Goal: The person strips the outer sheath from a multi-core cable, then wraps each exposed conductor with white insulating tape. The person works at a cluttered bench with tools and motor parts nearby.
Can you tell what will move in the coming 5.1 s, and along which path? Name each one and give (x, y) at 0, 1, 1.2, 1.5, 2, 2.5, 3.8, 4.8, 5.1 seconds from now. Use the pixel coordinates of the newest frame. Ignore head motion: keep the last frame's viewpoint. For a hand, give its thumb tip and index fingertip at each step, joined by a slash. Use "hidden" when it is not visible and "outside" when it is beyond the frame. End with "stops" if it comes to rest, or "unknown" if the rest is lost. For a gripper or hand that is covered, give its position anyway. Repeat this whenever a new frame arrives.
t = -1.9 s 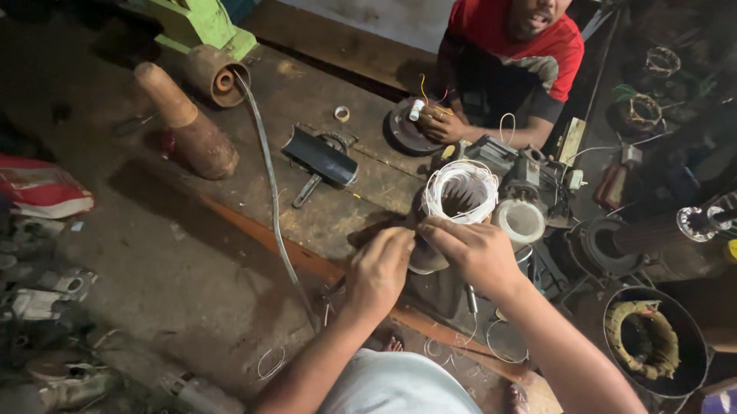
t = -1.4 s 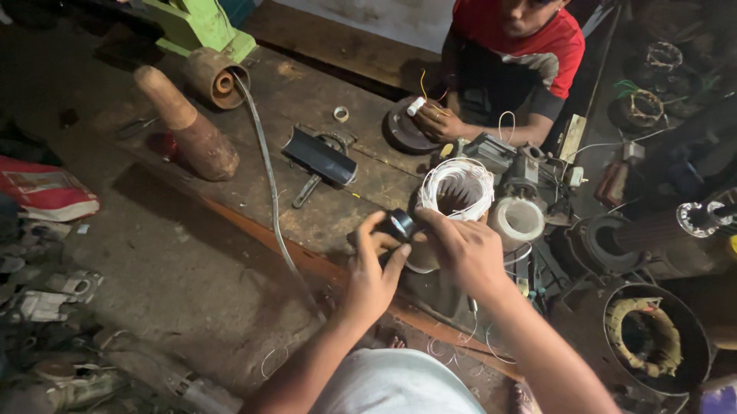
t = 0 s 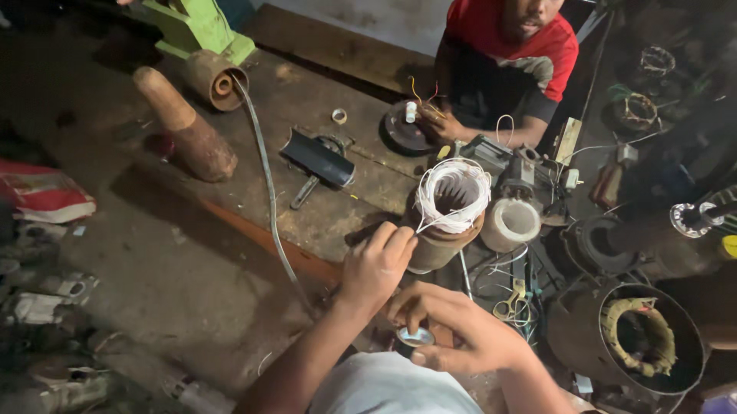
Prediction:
roll of black insulating tape: (415, 339) (407, 290) (413, 281) (439, 233) (449, 247) (354, 286) (368, 309) (358, 293) (369, 279)
long grey multi-core cable: (293, 279) (294, 289) (287, 278) (299, 282) (275, 293) (267, 297) (276, 299) (282, 293) (289, 292)
left hand: (413, 243)/(408, 239) (384, 290)/(377, 283) (338, 279)/(335, 269) (345, 294)/(357, 298) (339, 298)/(335, 301) (339, 316)/(330, 276) (352, 303)/(349, 297) (365, 327)/(372, 300) (369, 284)/(369, 307)
right hand: (416, 360)/(414, 334) (404, 316)/(416, 304) (418, 302)/(425, 293) (462, 243)/(443, 236) (467, 259)/(452, 251) (364, 304)/(365, 287) (381, 312)/(393, 280) (383, 297)/(389, 283) (392, 304)/(398, 294)

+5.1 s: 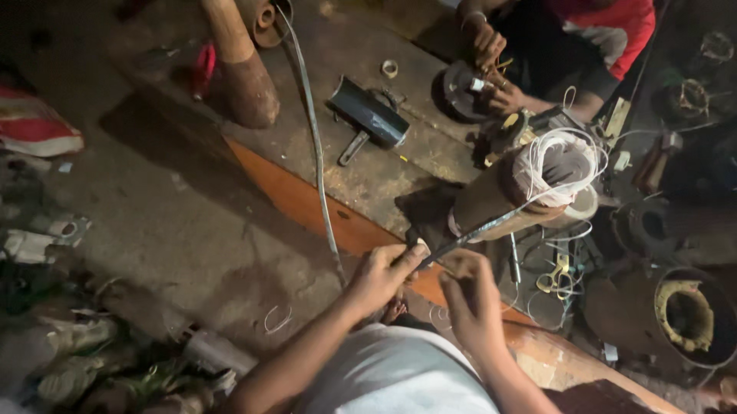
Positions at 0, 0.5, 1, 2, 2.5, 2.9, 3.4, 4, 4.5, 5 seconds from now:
roll of black insulating tape: (418, 247) (414, 252) (431, 269) (421, 243) (425, 248) (440, 259) (432, 240) (437, 231) (453, 243) (454, 258)
long grey multi-core cable: (334, 251) (333, 247) (336, 242) (333, 242) (339, 241) (340, 239) (337, 246) (342, 242) stops
left hand: (419, 252)/(414, 275) (416, 275)/(412, 259) (409, 272)/(413, 260) (420, 246)/(424, 260) (426, 271)/(422, 264) (427, 256)/(421, 260) (434, 242)/(433, 266) (438, 237)/(422, 257) (445, 268)/(437, 250) (444, 253)/(435, 251)
right hand: (444, 274)/(452, 265) (446, 263)/(453, 254) (448, 272)/(456, 268) (455, 267)/(464, 266) (453, 259)/(459, 253) (455, 275)/(468, 267) (461, 266)/(470, 264) (468, 263)/(479, 264) (480, 256)/(488, 249) (470, 267)/(476, 264)

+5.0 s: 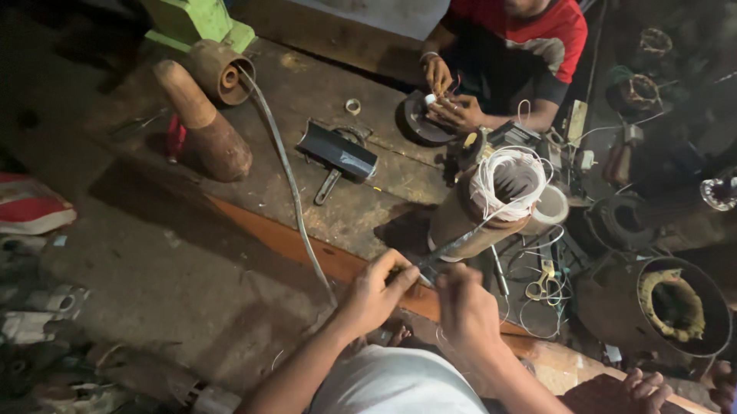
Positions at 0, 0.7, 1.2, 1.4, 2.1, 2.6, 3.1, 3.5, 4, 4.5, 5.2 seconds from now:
roll of black insulating tape: (425, 274) (414, 262) (407, 254) (416, 261) (415, 253) (419, 265) (436, 276) (422, 247) (441, 271) (426, 248) (430, 243)
long grey multi-core cable: (319, 271) (321, 284) (327, 305) (326, 296) (320, 293) (321, 295) (320, 292) (317, 293) (321, 286) stops
left hand: (414, 270)/(407, 269) (411, 263)/(402, 278) (424, 261)/(401, 274) (418, 259)/(412, 285) (420, 256)/(405, 285) (425, 283)/(412, 271) (422, 269)/(413, 270) (429, 266)/(414, 267) (423, 274)/(425, 257) (430, 248)/(424, 277) (440, 246)/(428, 268)
right hand: (441, 280)/(446, 275) (435, 283)/(443, 271) (459, 272)/(470, 268) (441, 283)/(449, 274) (446, 283)/(452, 271) (454, 259)/(457, 250) (455, 279)/(463, 267) (463, 265)/(469, 260) (461, 278)/(468, 268) (451, 275)/(460, 267) (455, 271)/(465, 264)

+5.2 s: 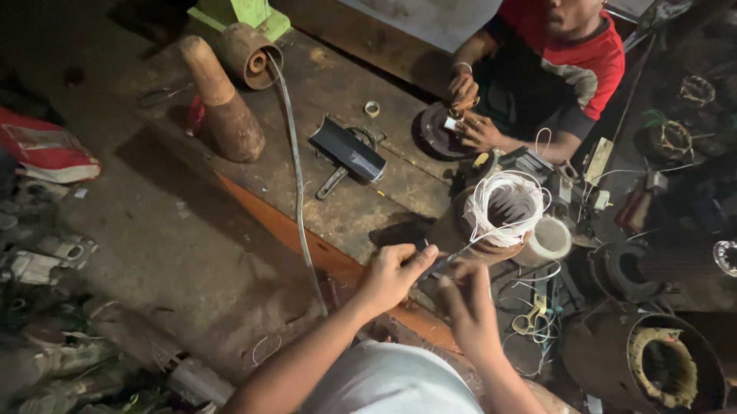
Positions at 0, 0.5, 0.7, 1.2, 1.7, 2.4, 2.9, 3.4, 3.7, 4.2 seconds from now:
roll of black insulating tape: (424, 250) (433, 261) (427, 243) (442, 282) (430, 251) (439, 237) (443, 248) (455, 265) (447, 231) (456, 264)
long grey multi-core cable: (312, 274) (314, 269) (313, 273) (316, 266) (310, 270) (312, 264) (320, 258) stops
left hand: (433, 254)/(418, 274) (432, 283)/(412, 267) (439, 254)/(418, 263) (426, 265)/(419, 257) (432, 248)/(413, 270) (440, 241)/(422, 252) (444, 268)/(434, 253) (439, 265)/(438, 250) (454, 242)/(431, 250) (446, 253)/(443, 246)
right hand: (444, 282)/(456, 277) (457, 264)/(465, 259) (460, 279)/(470, 274) (460, 279)/(470, 272) (449, 277)/(459, 271) (452, 279)/(463, 275) (470, 257)/(474, 251) (478, 262)/(484, 257) (476, 257)/(472, 232) (473, 265)/(459, 239)

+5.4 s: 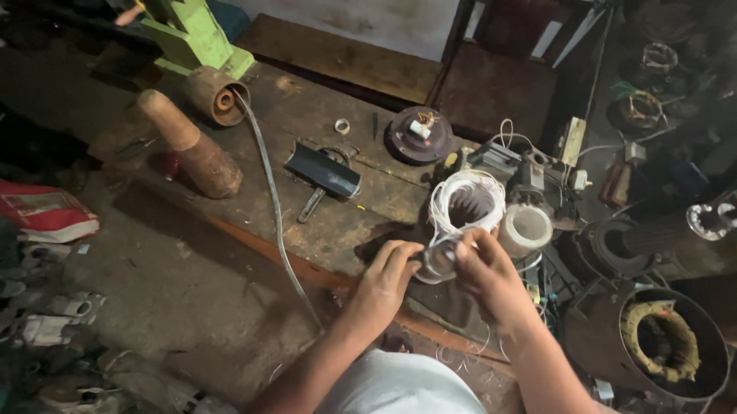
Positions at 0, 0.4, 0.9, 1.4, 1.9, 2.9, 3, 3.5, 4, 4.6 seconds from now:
roll of black insulating tape: (441, 258) (435, 248) (417, 245) (446, 258) (423, 247) (431, 265) (437, 262) (433, 271) hidden hidden
left hand: (413, 266)/(412, 252) (413, 265)/(414, 258) (426, 246)/(410, 260) (425, 269)/(420, 260) (418, 264)/(416, 246) (421, 245)/(415, 258) (420, 251)/(409, 240) (423, 255)/(419, 259) (374, 299)/(367, 290) (330, 312)/(335, 307)
right hand: (456, 251)/(460, 250) (447, 264)/(449, 249) (444, 262)/(450, 257) (457, 261)/(463, 250) (445, 261)/(435, 242) (429, 276)/(429, 268) (433, 270)/(431, 271) (437, 280)/(428, 284) (504, 286)/(507, 272) (509, 281)/(512, 270)

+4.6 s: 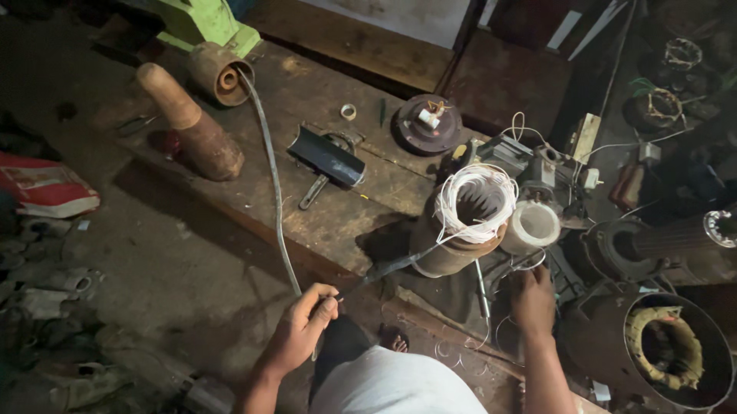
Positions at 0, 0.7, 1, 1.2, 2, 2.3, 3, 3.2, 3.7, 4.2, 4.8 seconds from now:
long grey multi-core cable: (295, 283) (286, 237) (274, 229) (275, 229) (358, 205) (396, 195) (395, 177) (392, 175) (346, 175) (356, 200) (356, 188)
left hand: (333, 303)/(339, 299) (329, 300)/(323, 282) (323, 305)/(318, 287) (340, 312)/(338, 272) (450, 226)/(454, 212) (454, 220)/(468, 207) (463, 215)/(485, 197) (470, 220)/(490, 188) (424, 157)/(443, 130) (437, 190)/(439, 148) (469, 207)/(463, 202)
right hand: (514, 280)/(519, 269) (362, 294)/(353, 260) (321, 254)/(330, 241) (326, 252)/(319, 232) (512, 148)/(506, 130) (538, 159)/(558, 136) (492, 166)/(498, 143) (488, 164)/(490, 134) (485, 147)/(472, 134) (480, 149)/(466, 152) (488, 139)/(485, 122)

